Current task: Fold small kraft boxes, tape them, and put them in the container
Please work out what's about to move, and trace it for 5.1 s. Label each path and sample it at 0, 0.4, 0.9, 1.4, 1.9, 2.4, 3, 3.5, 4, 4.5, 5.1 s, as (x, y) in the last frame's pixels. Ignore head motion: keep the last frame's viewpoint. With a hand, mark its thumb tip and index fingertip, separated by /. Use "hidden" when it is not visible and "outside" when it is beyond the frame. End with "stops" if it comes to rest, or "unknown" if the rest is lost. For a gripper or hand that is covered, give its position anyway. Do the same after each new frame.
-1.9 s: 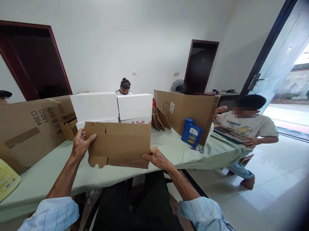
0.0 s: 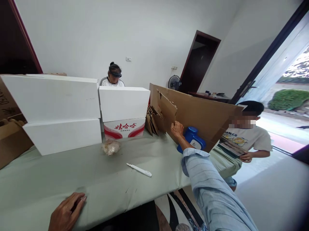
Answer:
flattened kraft box: (167, 112) (162, 112) (156, 123) (156, 123) (156, 123) (156, 123) hidden hidden hidden hidden hidden
crumpled ball of clear tape: (111, 148) (111, 148) (111, 148) (109, 147) (80, 191) (81, 188) (81, 188) (82, 187) (78, 192) (78, 194) (80, 189)
left hand: (83, 199)/(84, 198) (82, 200)/(84, 198) (85, 189)/(86, 192) (111, 148)/(106, 140) (73, 202)/(74, 178) (80, 200)/(76, 179) (81, 199)/(76, 179) (77, 199)/(73, 180) (80, 208)/(74, 182) (82, 206)/(75, 185) (82, 198)/(76, 178)
right hand: (169, 123)/(172, 124) (167, 122)/(166, 124) (158, 132)/(157, 131) unknown

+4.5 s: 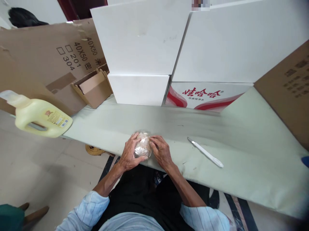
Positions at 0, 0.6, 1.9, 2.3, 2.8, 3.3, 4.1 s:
small kraft box: (94, 89) (94, 89) (94, 89) (94, 89) (95, 89) (92, 117) (144, 153)
crumpled ball of clear tape: (142, 145) (144, 143) (171, 108) stops
left hand: (145, 155)/(141, 139) (146, 150)/(143, 134) (158, 114)/(162, 107) (101, 93)/(98, 86) (90, 93)/(89, 94) (80, 122)/(80, 127) (114, 151)/(115, 149)
right hand: (151, 140)/(147, 139) (151, 145)/(148, 139) (168, 136)/(167, 133) (168, 135)/(167, 133) (169, 135)/(168, 133) (164, 136)/(165, 132) (159, 161)/(166, 137)

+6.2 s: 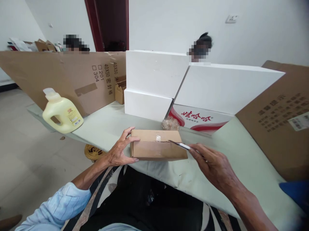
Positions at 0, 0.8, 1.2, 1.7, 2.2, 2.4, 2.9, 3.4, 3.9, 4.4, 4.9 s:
white utility knife: (186, 147) (171, 145) (168, 145) (168, 144) (183, 143) (199, 144) (202, 155) (205, 170) stops
left hand: (136, 159)/(140, 140) (136, 162)/(142, 145) (135, 162)/(142, 146) (135, 162)/(142, 146) (132, 158)/(138, 141) (135, 155)/(137, 139) (150, 140)/(152, 134) (148, 136)/(152, 134) (151, 136)/(152, 139) (154, 143)/(158, 135) (154, 137)/(153, 135)
right hand: (192, 150)/(186, 148) (175, 144)/(176, 147) (171, 143)/(176, 149) (172, 142)/(177, 148) (190, 143)/(189, 144) (199, 148)/(197, 147) (182, 149)/(185, 137) (162, 149)/(163, 144) (161, 151)/(163, 146) (162, 150)/(163, 149) (163, 149)/(162, 140)

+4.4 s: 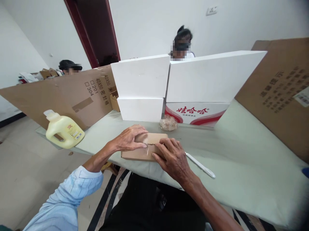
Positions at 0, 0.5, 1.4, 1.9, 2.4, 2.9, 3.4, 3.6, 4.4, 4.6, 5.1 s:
left hand: (146, 145)/(149, 136) (145, 138)/(145, 137) (146, 138)/(147, 142) (143, 137)/(146, 136) (143, 132)/(142, 137) (143, 134)/(140, 136) (142, 144)/(140, 147) (141, 144)/(141, 147) (139, 140)/(144, 144) (138, 138)/(140, 144) (139, 141)/(138, 146)
right hand: (154, 151)/(156, 149) (154, 149)/(153, 140) (156, 147)/(154, 137) (154, 140)/(151, 132) (153, 141)/(151, 133) (152, 143)/(150, 135) (151, 140)/(149, 132) (151, 140)/(149, 132) stops

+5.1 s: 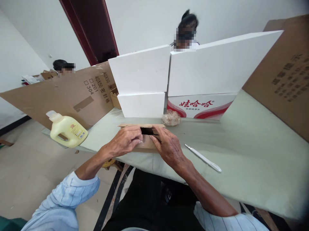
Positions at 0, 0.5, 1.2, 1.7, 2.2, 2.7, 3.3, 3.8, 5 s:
small kraft box: (144, 140) (142, 147) (149, 162) (149, 162) (149, 162) (149, 162) (149, 162) (149, 162) (156, 167)
crumpled ball of clear tape: (171, 118) (171, 118) (171, 118) (170, 120) (170, 121) (169, 121) (170, 121) (173, 120) (168, 124)
left hand: (141, 138)/(140, 143) (141, 123)/(138, 124) (172, 112)/(168, 112) (171, 111)/(168, 112) (171, 118)/(169, 118) (169, 117)/(169, 119) (170, 117)/(172, 118) (167, 118)/(167, 119) (134, 183)/(132, 152)
right hand: (152, 135)/(150, 126) (156, 150)/(153, 140) (185, 155)/(180, 146) (171, 126)/(171, 121) (173, 122)/(173, 116) (172, 124)/(171, 119) (172, 124)/(171, 119) (168, 153)/(167, 134) (178, 151)/(172, 156)

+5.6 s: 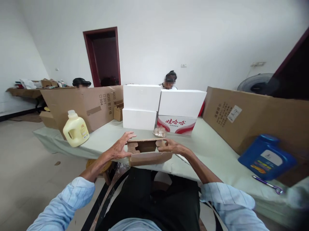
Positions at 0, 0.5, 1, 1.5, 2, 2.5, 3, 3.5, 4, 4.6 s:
small kraft box: (149, 151) (146, 152) (146, 150) (147, 146) (144, 144) (155, 149) (217, 149) (213, 137) (205, 131) (198, 126)
left hand: (132, 155)/(137, 137) (132, 148)/(141, 144) (126, 155)/(133, 145) (126, 149)/(128, 140) (127, 135)/(121, 133) (134, 132)/(129, 122) (139, 152)/(138, 151) (144, 154)/(144, 155) stops

